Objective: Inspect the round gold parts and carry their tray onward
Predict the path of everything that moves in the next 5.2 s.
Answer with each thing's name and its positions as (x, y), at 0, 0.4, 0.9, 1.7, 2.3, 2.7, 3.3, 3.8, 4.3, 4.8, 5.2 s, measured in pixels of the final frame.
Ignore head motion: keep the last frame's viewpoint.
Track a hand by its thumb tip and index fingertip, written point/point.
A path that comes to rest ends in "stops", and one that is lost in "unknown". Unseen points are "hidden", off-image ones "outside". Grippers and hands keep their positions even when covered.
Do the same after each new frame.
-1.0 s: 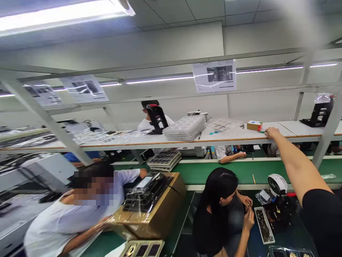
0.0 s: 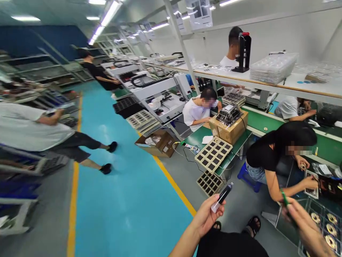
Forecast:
black glue syringe: (222, 197) (197, 224) (175, 245) (184, 218) (214, 192) (240, 225) (276, 225) stops
green utility knife: (288, 207) (203, 237) outside (170, 236) (215, 184) (256, 228) (297, 240) (292, 233) (291, 231) (290, 229) (290, 227)
left hand: (221, 194)/(220, 197) (195, 230)/(203, 223) (172, 254)/(183, 243) (187, 220)/(188, 222) (217, 191)/(217, 194) (244, 228)/(243, 230) (281, 230)/(281, 229) stops
right hand: (291, 205)/(283, 205) (223, 237)/(221, 233) outside (204, 234)/(206, 241) (224, 201)/(224, 204) (263, 251)/(261, 256) (288, 248)/(286, 249) (283, 240)/(282, 241) (282, 240)/(282, 243) unknown

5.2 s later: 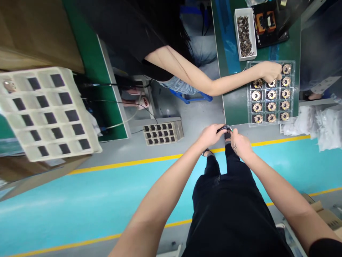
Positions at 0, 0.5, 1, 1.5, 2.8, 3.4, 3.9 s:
black glue syringe: (222, 128) (222, 128) (219, 133) (214, 157) outside hidden hidden
green utility knife: (230, 129) (230, 130) (237, 134) (236, 129) outside outside outside
left hand: (226, 130)/(227, 128) (226, 129)/(227, 130) (227, 134)/(227, 133) (223, 159)/(223, 152) outside unknown
right hand: (231, 134)/(233, 136) (230, 133)/(232, 135) (234, 137)/(235, 137) (234, 138)/(234, 137) outside outside outside

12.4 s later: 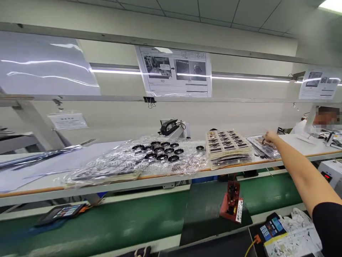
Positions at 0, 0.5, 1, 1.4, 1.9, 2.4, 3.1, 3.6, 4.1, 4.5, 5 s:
dark metal pliers: hidden hidden (282, 168) outside outside outside outside outside outside hidden hidden

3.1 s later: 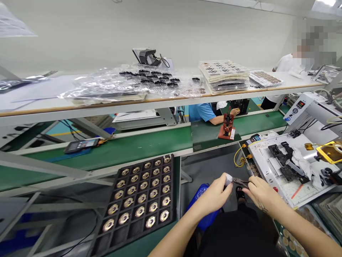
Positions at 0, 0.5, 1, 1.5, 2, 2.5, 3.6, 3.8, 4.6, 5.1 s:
black glue syringe: (228, 181) (230, 182) (228, 177) (231, 182) (241, 184) (257, 184) (290, 184) (297, 187) (290, 165) (295, 167)
dark metal pliers: (242, 183) (243, 187) (262, 188) outside outside (324, 249) (315, 206) (321, 210) (322, 213) (330, 222)
small white syringe cap: (229, 178) (232, 180) (255, 176) hidden hidden hidden hidden hidden hidden hidden
left hand: (233, 183)/(230, 187) (234, 184)/(229, 189) (236, 177)/(233, 176) (239, 177)/(234, 177) (250, 181)/(243, 179) (262, 179)/(255, 176) (292, 180)/(282, 176) (298, 183)/(288, 180) (297, 172)/(291, 171) (293, 167)/(295, 167)
right hand: (244, 190)/(249, 194) (247, 191)/(253, 203) (264, 188)/(260, 202) outside outside (325, 248)/outside (315, 207)/(315, 220) (321, 210)/(314, 219) (326, 209)/(315, 215) (332, 219)/(320, 226)

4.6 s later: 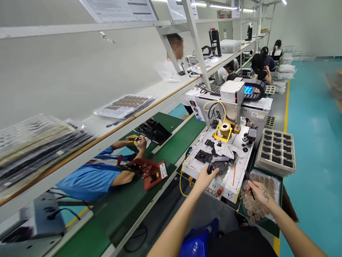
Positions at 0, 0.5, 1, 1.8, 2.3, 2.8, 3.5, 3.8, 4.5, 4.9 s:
black glue syringe: (210, 168) (223, 159) (224, 167) (227, 188) (223, 189) (228, 190) (230, 195) (229, 200) (230, 200) (235, 197)
dark metal pliers: (250, 185) (257, 187) (252, 183) (250, 185) (252, 191) (251, 193) (256, 198) (259, 199) (258, 203) (281, 219)
clear empty syringe barrel: hidden hidden (230, 168) (233, 181) (228, 200) (229, 203) (232, 213) (231, 219) (232, 219) (238, 214)
left hand: (217, 170)/(216, 171) (220, 161)/(223, 158) (223, 171)/(224, 165) (224, 189)/(229, 180) (231, 201)/(229, 198) (238, 211)/(236, 193) (242, 216)/(237, 201) (239, 212)/(238, 215) (241, 216)/(238, 211) (246, 211)/(241, 204)
right hand: (248, 181)/(248, 191) (255, 185)/(255, 196) (250, 182)/(250, 194) (250, 190)/(252, 201) (251, 195)/(258, 206) (252, 198)/(259, 210) (258, 206)/(262, 217) (262, 207)/(266, 218) (263, 214)/(263, 222) (284, 227)/(287, 243)

